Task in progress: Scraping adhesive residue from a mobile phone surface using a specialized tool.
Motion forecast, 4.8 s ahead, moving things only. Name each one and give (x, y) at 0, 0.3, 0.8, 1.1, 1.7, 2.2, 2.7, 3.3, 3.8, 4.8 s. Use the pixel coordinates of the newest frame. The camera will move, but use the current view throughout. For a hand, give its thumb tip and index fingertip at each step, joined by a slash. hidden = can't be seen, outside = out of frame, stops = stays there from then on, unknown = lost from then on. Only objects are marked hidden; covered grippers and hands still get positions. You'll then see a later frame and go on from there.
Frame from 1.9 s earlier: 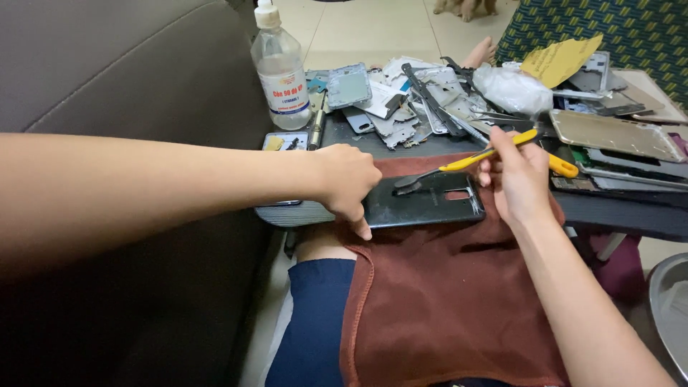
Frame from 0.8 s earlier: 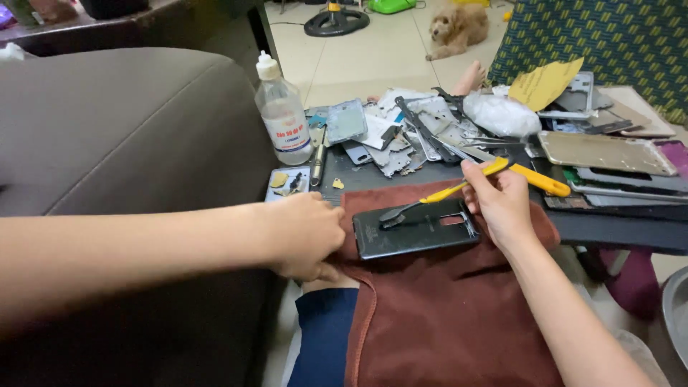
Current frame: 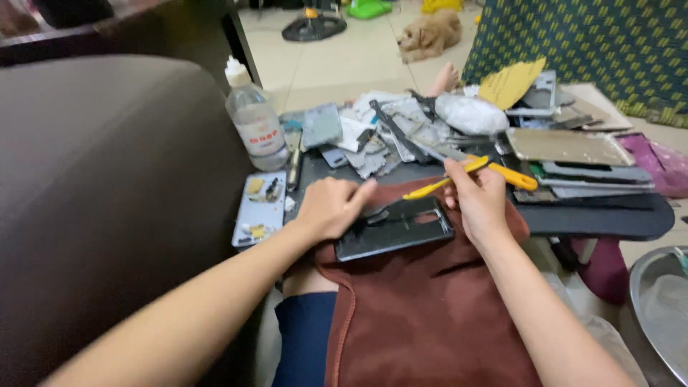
black phone back cover: (393, 229) (393, 227) (394, 224) (392, 223) (398, 212) (401, 220) (398, 219) stops
yellow and grey toothbrush: (432, 188) (435, 186) (433, 184) (440, 183) (461, 166) (428, 185) (411, 181) (422, 197) (446, 182) (455, 189)
left hand: (375, 183)/(351, 211) (375, 195)/(344, 215) (381, 252)/(355, 211) (381, 256)/(359, 213) (384, 248)/(361, 199) (368, 260)/(346, 208) (366, 260)/(346, 210) (361, 257)/(343, 210) (360, 252)/(345, 208) (358, 248)/(343, 204)
right hand: (447, 161)/(447, 172) (453, 157)/(452, 170) (448, 157)/(452, 167) (446, 155)/(455, 162) (491, 142)/(479, 158) (439, 160)/(443, 166) (411, 160)/(413, 168) (429, 172)/(431, 178) (459, 165)/(457, 165) (469, 172)/(468, 170)

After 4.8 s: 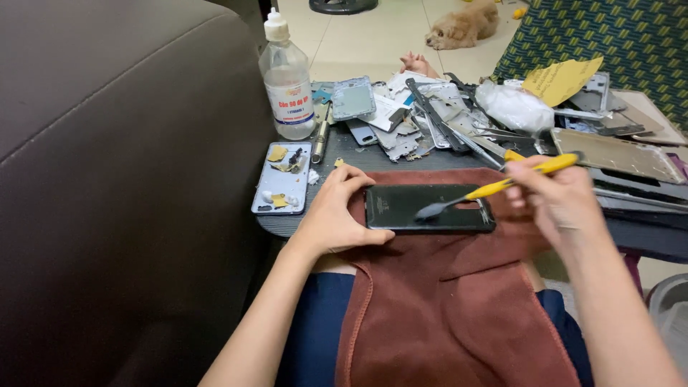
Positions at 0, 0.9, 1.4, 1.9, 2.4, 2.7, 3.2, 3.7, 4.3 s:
black phone back cover: (428, 209) (423, 200) (412, 196) (416, 197) stops
yellow and grey toothbrush: (497, 187) (510, 177) (507, 176) (512, 167) (498, 172) (498, 172) (495, 173) (511, 172) (536, 171)
left hand: (387, 236)/(375, 188) (426, 228)/(396, 173) (414, 221)/(388, 175) (418, 220)/(392, 176) stops
right hand: (515, 171)/(514, 168) (533, 156)/(534, 161) (529, 158)/(529, 164) (542, 146)/(537, 140) (525, 149)/(523, 144) (518, 151)/(518, 147) (520, 150)/(510, 150) (531, 149)/(529, 146) (559, 148)/(556, 145)

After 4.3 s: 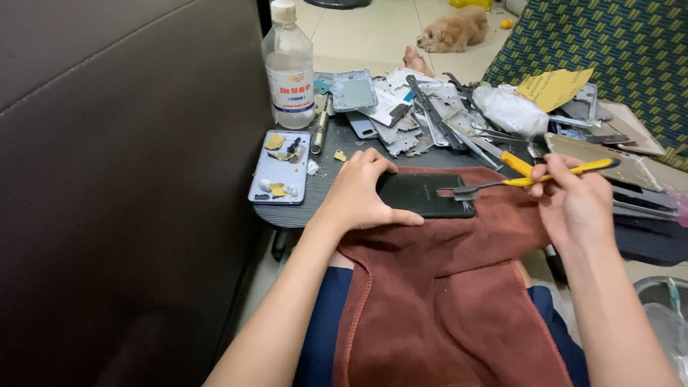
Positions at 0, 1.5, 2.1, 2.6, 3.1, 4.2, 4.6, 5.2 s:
yellow and grey toothbrush: (533, 180) (509, 176) (534, 178) (478, 177) (520, 187) (516, 189) (523, 194) (512, 190)
left hand: (418, 224)/(395, 176) (419, 228)/(400, 182) (421, 233)/(392, 154) (425, 206)/(392, 149) (416, 238)/(403, 179) (415, 233)/(400, 182) stops
right hand: (557, 158)/(553, 156) (529, 161)/(528, 158) (557, 161)/(557, 161) (496, 160)/(497, 159) (545, 169)/(543, 166) (542, 169)/(536, 170) (550, 173)/(547, 171) (530, 170)/(523, 169)

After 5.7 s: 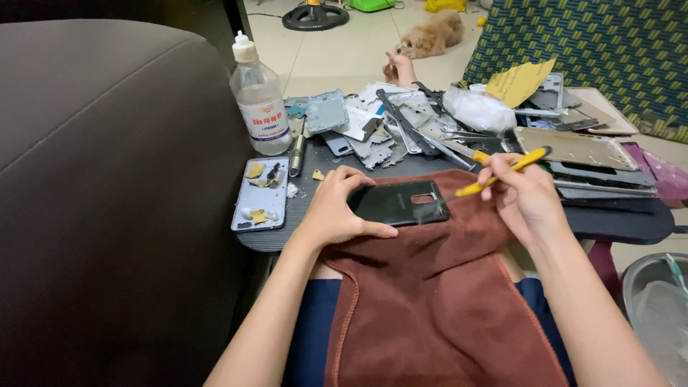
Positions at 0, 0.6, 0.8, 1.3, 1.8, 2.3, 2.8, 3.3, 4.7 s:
black phone back cover: (394, 204) (392, 201) (394, 200) (396, 209) (394, 209) (395, 208) (396, 207) (403, 181) (418, 190)
yellow and grey toothbrush: (484, 184) (502, 184) (505, 173) (478, 182) (446, 192) (430, 189) (483, 165) (510, 153) (482, 163)
left hand: (391, 236)/(375, 189) (388, 228)/(375, 190) (388, 228)/(375, 189) (393, 234)/(376, 193) (391, 238)/(375, 193) (391, 238)/(374, 192) (391, 236)/(374, 190) (398, 199)/(385, 180) (408, 227)/(387, 168)
right hand: (500, 159)/(496, 160) (521, 159)/(516, 159) (525, 157)/(522, 155) (496, 160)/(489, 161) (455, 174)/(453, 180) (431, 179)/(429, 179) (504, 153)/(506, 158) (539, 151)/(529, 156) (516, 150)/(503, 158)

